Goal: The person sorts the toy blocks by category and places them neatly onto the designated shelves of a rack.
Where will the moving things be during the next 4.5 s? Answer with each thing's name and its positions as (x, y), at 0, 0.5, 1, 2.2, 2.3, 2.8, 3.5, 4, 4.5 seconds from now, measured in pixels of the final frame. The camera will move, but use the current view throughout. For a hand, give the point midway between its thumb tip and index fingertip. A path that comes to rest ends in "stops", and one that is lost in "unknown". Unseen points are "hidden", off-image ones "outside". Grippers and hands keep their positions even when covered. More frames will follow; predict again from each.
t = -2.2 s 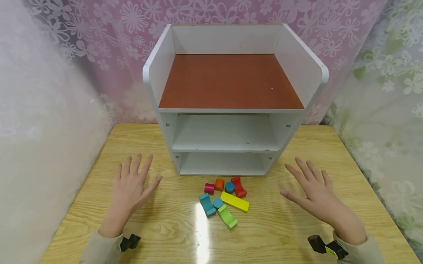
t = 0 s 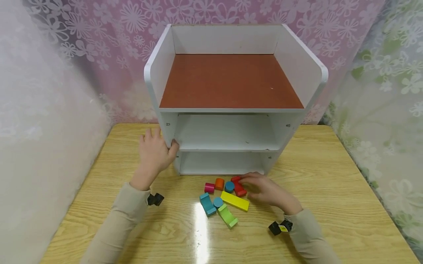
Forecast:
red arch block: (239, 186) (238, 186) (239, 186) (235, 174) (234, 169) (227, 129) (208, 85) (205, 91) (206, 91)
right hand: (248, 188) (242, 190) (242, 188) (240, 175) (239, 171) (230, 130) (213, 85) (210, 91) (215, 81)

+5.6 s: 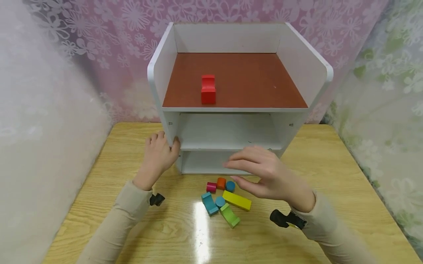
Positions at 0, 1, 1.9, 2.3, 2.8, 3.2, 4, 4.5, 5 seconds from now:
lime green arch block: (230, 216) (230, 216) (230, 217) (231, 217) (234, 213) (241, 205) (251, 146) (245, 100) (237, 88)
right hand: (233, 173) (234, 215) (234, 216) (234, 216) (237, 212) (244, 205) (258, 146) (250, 101) (242, 88)

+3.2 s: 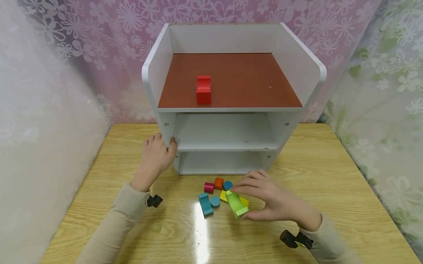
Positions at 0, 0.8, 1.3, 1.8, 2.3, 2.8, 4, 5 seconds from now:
lime green arch block: (237, 204) (244, 145) (239, 99) (232, 88) stops
right hand: (240, 204) (251, 145) (244, 100) (236, 88) (236, 90) (237, 87) (224, 160) (207, 205)

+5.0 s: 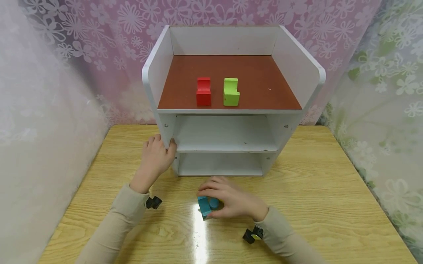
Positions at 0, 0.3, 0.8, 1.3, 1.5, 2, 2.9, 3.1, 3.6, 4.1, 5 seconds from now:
teal arch block: (204, 206) (205, 207) (204, 208) (205, 206) (204, 205) (207, 201) (231, 185) (237, 179) (254, 145) (266, 98) (261, 91)
right hand: (207, 207) (207, 209) (207, 209) (207, 206) (207, 205) (209, 202) (234, 187) (239, 182) (257, 147) (272, 100) (265, 92)

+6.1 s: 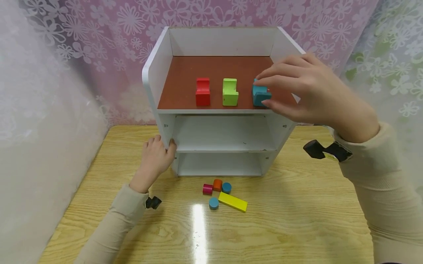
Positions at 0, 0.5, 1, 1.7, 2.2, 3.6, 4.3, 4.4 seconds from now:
right hand: (264, 96) (260, 122) (248, 150) (234, 172) (219, 182) (206, 190) (204, 186) (204, 185)

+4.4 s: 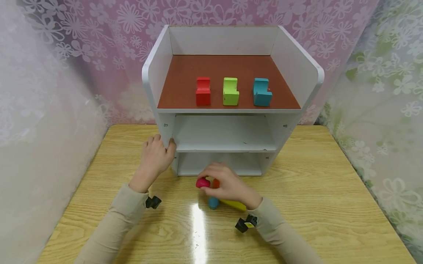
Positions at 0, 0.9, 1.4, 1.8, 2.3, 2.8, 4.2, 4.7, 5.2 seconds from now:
magenta cylinder block: (203, 183) (199, 141) (191, 135) (188, 136) stops
right hand: (204, 184) (201, 142) (195, 135) (192, 136) (192, 131) (196, 132) (216, 195) (217, 204) (217, 203)

